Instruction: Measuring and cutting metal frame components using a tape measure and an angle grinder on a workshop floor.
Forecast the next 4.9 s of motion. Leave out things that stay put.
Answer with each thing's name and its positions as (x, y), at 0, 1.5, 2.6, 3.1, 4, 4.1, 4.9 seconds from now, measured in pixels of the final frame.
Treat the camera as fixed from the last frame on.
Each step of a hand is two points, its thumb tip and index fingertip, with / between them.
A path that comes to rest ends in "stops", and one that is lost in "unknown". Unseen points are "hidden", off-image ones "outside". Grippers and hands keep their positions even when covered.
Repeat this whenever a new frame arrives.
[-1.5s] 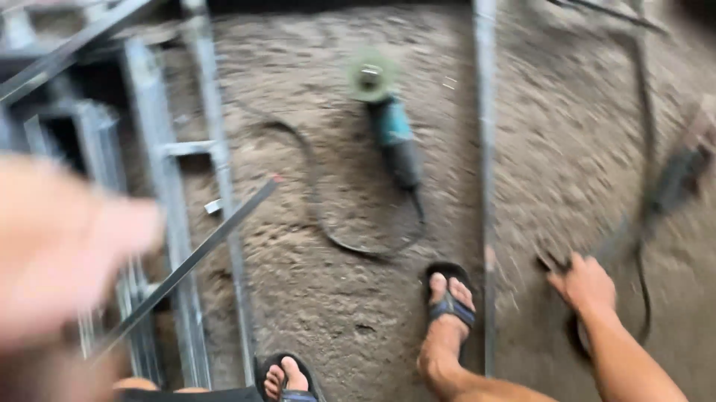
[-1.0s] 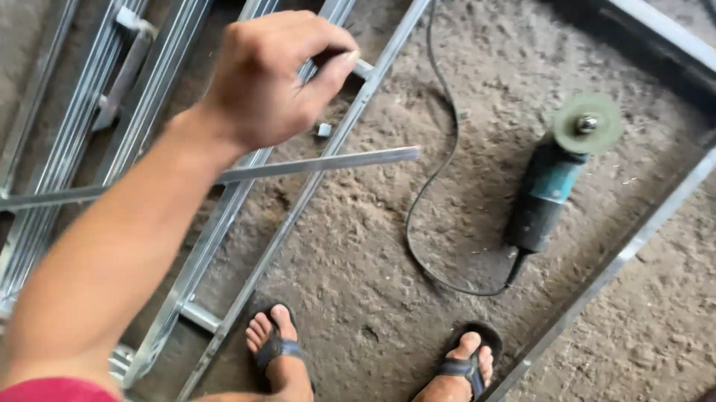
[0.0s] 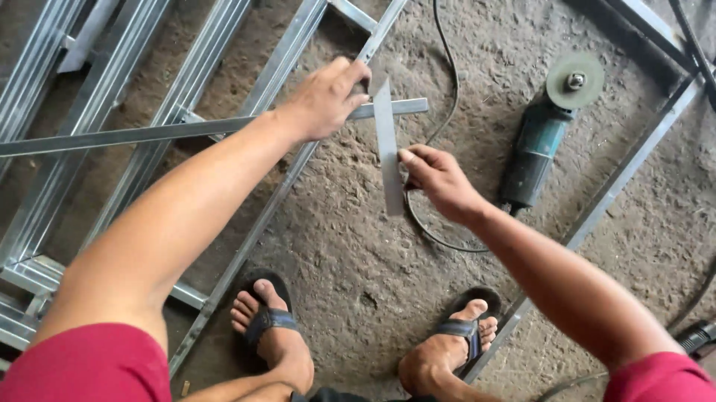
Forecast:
small pale marking chalk: hidden (506, 73) (402, 99) (389, 103) (392, 97) (390, 93) hidden
left hand: (361, 93)/(364, 78) (361, 126)/(384, 111) (358, 117)/(378, 106) stops
right hand: (406, 156)/(392, 163) (503, 79)/(503, 66) (407, 102)/(408, 100) (393, 112)/(390, 102) (400, 99)/(394, 96) (397, 97)/(391, 91) (398, 132)/(396, 136)

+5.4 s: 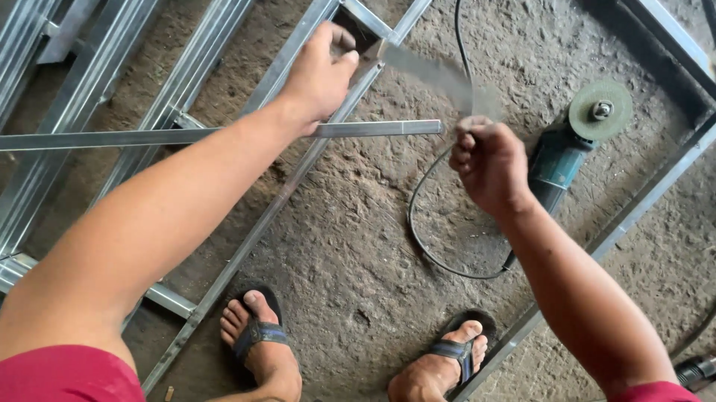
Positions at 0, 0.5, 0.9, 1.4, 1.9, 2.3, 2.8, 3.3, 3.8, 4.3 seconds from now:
steel try square: (414, 65) (464, 89) (359, 132) (342, 118) (353, 115) stops
long thin square metal tube: (215, 135) (215, 135) (207, 151) (215, 146) (225, 144) stops
left hand: (351, 60)/(353, 46) (343, 152)/(328, 137) (313, 157)/(309, 136) (335, 149)/(370, 131) (347, 146)/(382, 133) (345, 144)/(383, 134) stops
right hand: (478, 132)/(470, 128) (468, 123)/(465, 138) (393, 172)/(394, 190) (380, 153)/(381, 171) stops

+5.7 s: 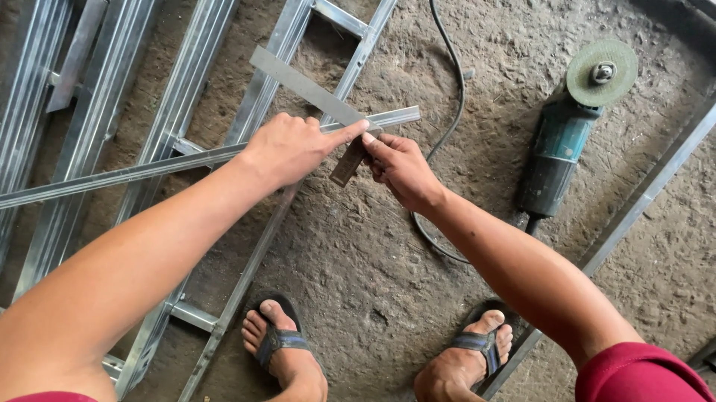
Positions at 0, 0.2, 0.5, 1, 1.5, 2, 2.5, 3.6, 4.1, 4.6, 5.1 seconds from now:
steel try square: (327, 103) (327, 102) (326, 102) (318, 99) (312, 97) (309, 97) (309, 100) (312, 98) (306, 96) (333, 99) (332, 87)
long thin square metal tube: (210, 156) (210, 157) (209, 158) (200, 163) (196, 166) (198, 167) (204, 167) stops
left hand: (323, 131)/(366, 116) (323, 132)/(367, 116) (324, 132)/(367, 116) (322, 132)/(362, 114) (318, 133)/(362, 113) (314, 131)/(361, 111) (313, 134)/(356, 111) (313, 132)/(360, 112) (315, 132)/(355, 110) (303, 144)/(300, 110) (312, 138)/(318, 108)
right hand: (366, 134)/(367, 151) (365, 135)/(366, 150) (365, 138)/(369, 151) (403, 117)/(389, 103) (367, 116)/(360, 106) (368, 116)/(371, 121) (373, 115)/(366, 102) (381, 114)/(386, 123) (402, 151)/(396, 148) (362, 144)/(351, 157) (361, 132)/(350, 143)

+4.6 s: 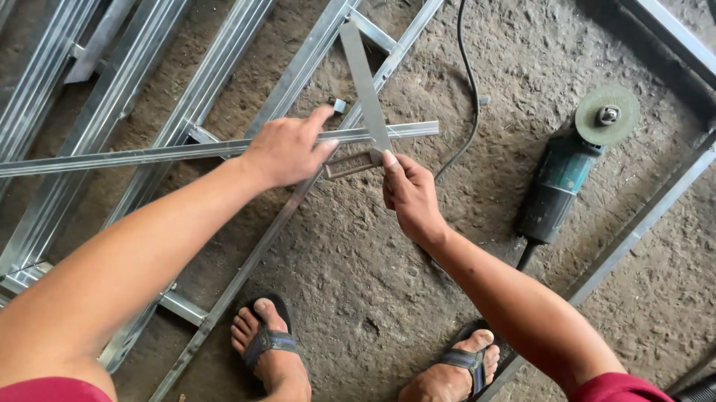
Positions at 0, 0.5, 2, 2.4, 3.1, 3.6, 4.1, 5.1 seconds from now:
steel try square: (370, 106) (370, 95) (379, 98) (379, 98) (377, 90) (375, 90) stops
small pale marking chalk: hidden hidden hidden hidden hidden (413, 119) (395, 118) (391, 118)
left hand: (329, 144)/(332, 111) (339, 140)/(351, 112) (355, 149)/(384, 124) (356, 149)/(385, 124) (355, 149)/(382, 123) (354, 151)/(379, 125) (352, 147)/(377, 125) (343, 146)/(375, 127)
right hand: (390, 154)/(376, 164) (390, 142)/(376, 151) (389, 145)/(376, 150) (388, 145)/(375, 151) (391, 178)/(395, 161) (422, 114)/(421, 104) (399, 124)/(396, 114) (400, 116)/(397, 114)

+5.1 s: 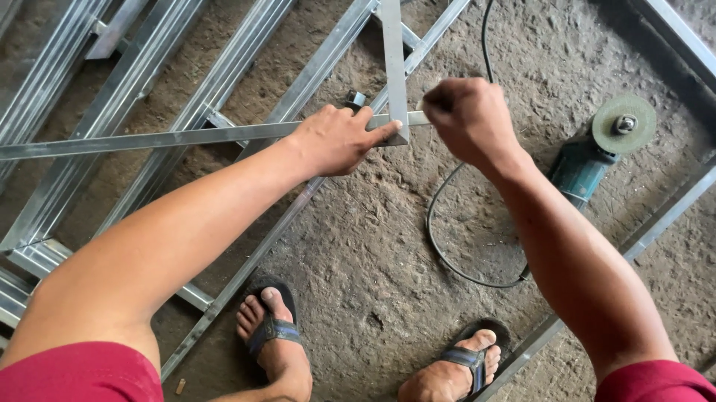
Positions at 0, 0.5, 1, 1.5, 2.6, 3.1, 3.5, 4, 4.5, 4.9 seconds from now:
steel try square: (396, 84) (396, 79) (395, 81) (396, 83) (492, 45) (467, 75) (391, 161) (384, 161) (379, 161) (377, 162)
small pale marking chalk: (415, 110) (412, 110) (411, 112) hidden hidden hidden hidden hidden (453, 136) (439, 130)
left hand: (363, 135)/(396, 119) (368, 136)/(395, 121) (365, 137)/(396, 119) (369, 141)/(396, 123) (411, 148)/(412, 67) (454, 2)/(460, 35) (410, 127)/(406, 122) (417, 123)/(416, 121) (414, 124)/(414, 123) (411, 122)/(413, 124)
right hand: (425, 109)/(421, 107) (415, 116)/(411, 111) (414, 117)/(409, 115) (433, 146)/(426, 146) (505, 70)/(491, 84) (478, 129)/(454, 112) (380, 214)/(370, 204) (419, 221)/(404, 221) (465, 137)/(453, 131) (437, 136)/(439, 132)

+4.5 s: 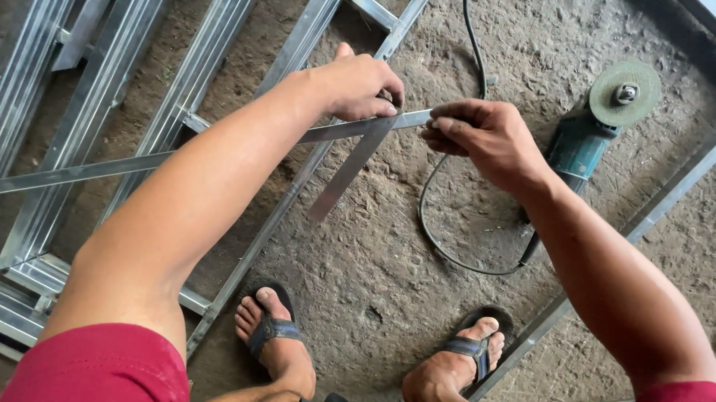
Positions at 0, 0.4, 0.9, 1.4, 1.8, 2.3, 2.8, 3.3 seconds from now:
small pale marking chalk: (431, 122) (416, 117) (402, 113) (401, 112) (401, 111) (399, 112) (404, 111) (395, 116)
right hand: (443, 122)/(430, 117) (415, 123)/(416, 119) (408, 118)/(410, 115) (406, 119)/(409, 116) (406, 116)/(409, 114) (404, 118)/(405, 118) (409, 116)/(410, 114) (401, 123)/(400, 121)

